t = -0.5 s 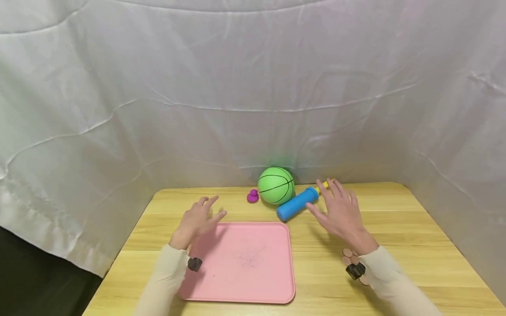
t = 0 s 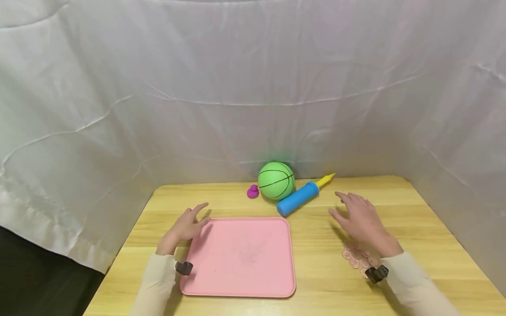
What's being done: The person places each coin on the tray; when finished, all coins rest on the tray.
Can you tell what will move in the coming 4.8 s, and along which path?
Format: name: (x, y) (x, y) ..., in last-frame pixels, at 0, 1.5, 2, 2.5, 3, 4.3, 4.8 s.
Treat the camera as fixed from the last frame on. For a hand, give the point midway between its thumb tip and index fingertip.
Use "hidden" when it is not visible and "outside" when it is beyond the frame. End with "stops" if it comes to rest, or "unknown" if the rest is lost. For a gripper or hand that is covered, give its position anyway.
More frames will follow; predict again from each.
pink plastic tray: (240, 256) (243, 256) (258, 258) (273, 257) (281, 257) stops
small pinkish coin: hidden (357, 244) (356, 243) (356, 242) (355, 241) (284, 226) (267, 234)
left hand: (211, 212) (205, 230) (216, 232) (227, 232) (235, 231) stops
right hand: (333, 202) (356, 246) (356, 244) (357, 243) (354, 241) (287, 225) (269, 232)

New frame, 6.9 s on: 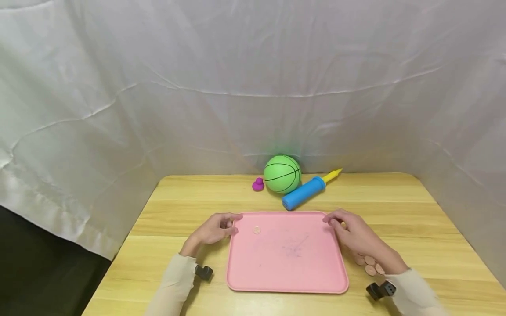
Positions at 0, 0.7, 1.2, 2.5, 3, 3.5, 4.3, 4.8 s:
small pinkish coin: (353, 243) (353, 243) (353, 243) (335, 232) (311, 233) (294, 237) (272, 230) (269, 228)
right hand: (329, 221) (354, 240) (353, 243) (334, 231) (311, 231) (293, 234) (273, 227) (271, 225)

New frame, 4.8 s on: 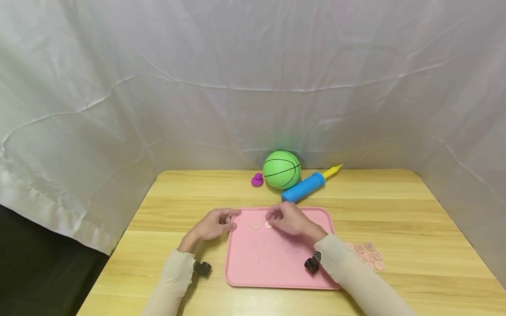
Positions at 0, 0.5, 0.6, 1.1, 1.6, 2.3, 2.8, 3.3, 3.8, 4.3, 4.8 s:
small pinkish coin: (349, 247) (349, 247) (349, 247) (349, 247) (349, 247) (349, 247) (349, 245) (348, 244) (347, 244) (341, 235) (308, 223)
right hand: (270, 221) (280, 215) (285, 215) (312, 220) (335, 231) (348, 248) (349, 246) (347, 246) (345, 245) (340, 233) (312, 219)

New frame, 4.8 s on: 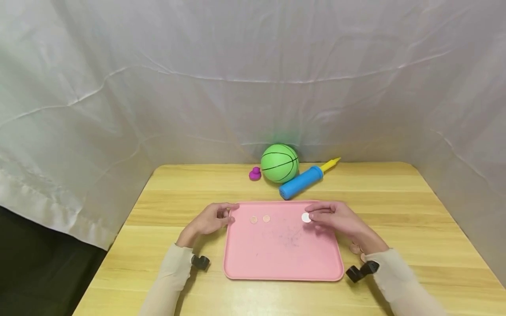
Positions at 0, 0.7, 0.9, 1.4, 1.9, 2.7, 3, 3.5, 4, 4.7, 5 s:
small pinkish coin: (306, 217) (278, 217) stops
right hand: (309, 214) (278, 212) (279, 212) (289, 207) (319, 211) (364, 230) (364, 234) (363, 236) stops

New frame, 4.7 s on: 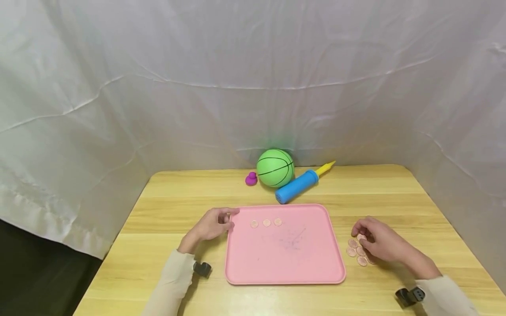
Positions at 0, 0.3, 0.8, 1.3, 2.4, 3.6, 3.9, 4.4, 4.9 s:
small pinkish coin: (361, 238) (356, 238) (340, 227) (312, 225) (288, 222) stops
right hand: (358, 238) (356, 237) (340, 225) (315, 221) (291, 218) (307, 222) (321, 224) (341, 230) (345, 240)

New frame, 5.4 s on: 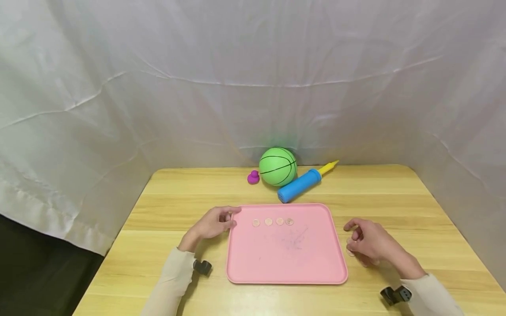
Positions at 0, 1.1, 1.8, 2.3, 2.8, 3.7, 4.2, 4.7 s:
small pinkish coin: (350, 253) (339, 234) (316, 230) (302, 222) stops
right hand: (348, 237) (338, 229) (316, 224) (304, 219) (301, 217) (323, 217) (334, 224) (341, 243)

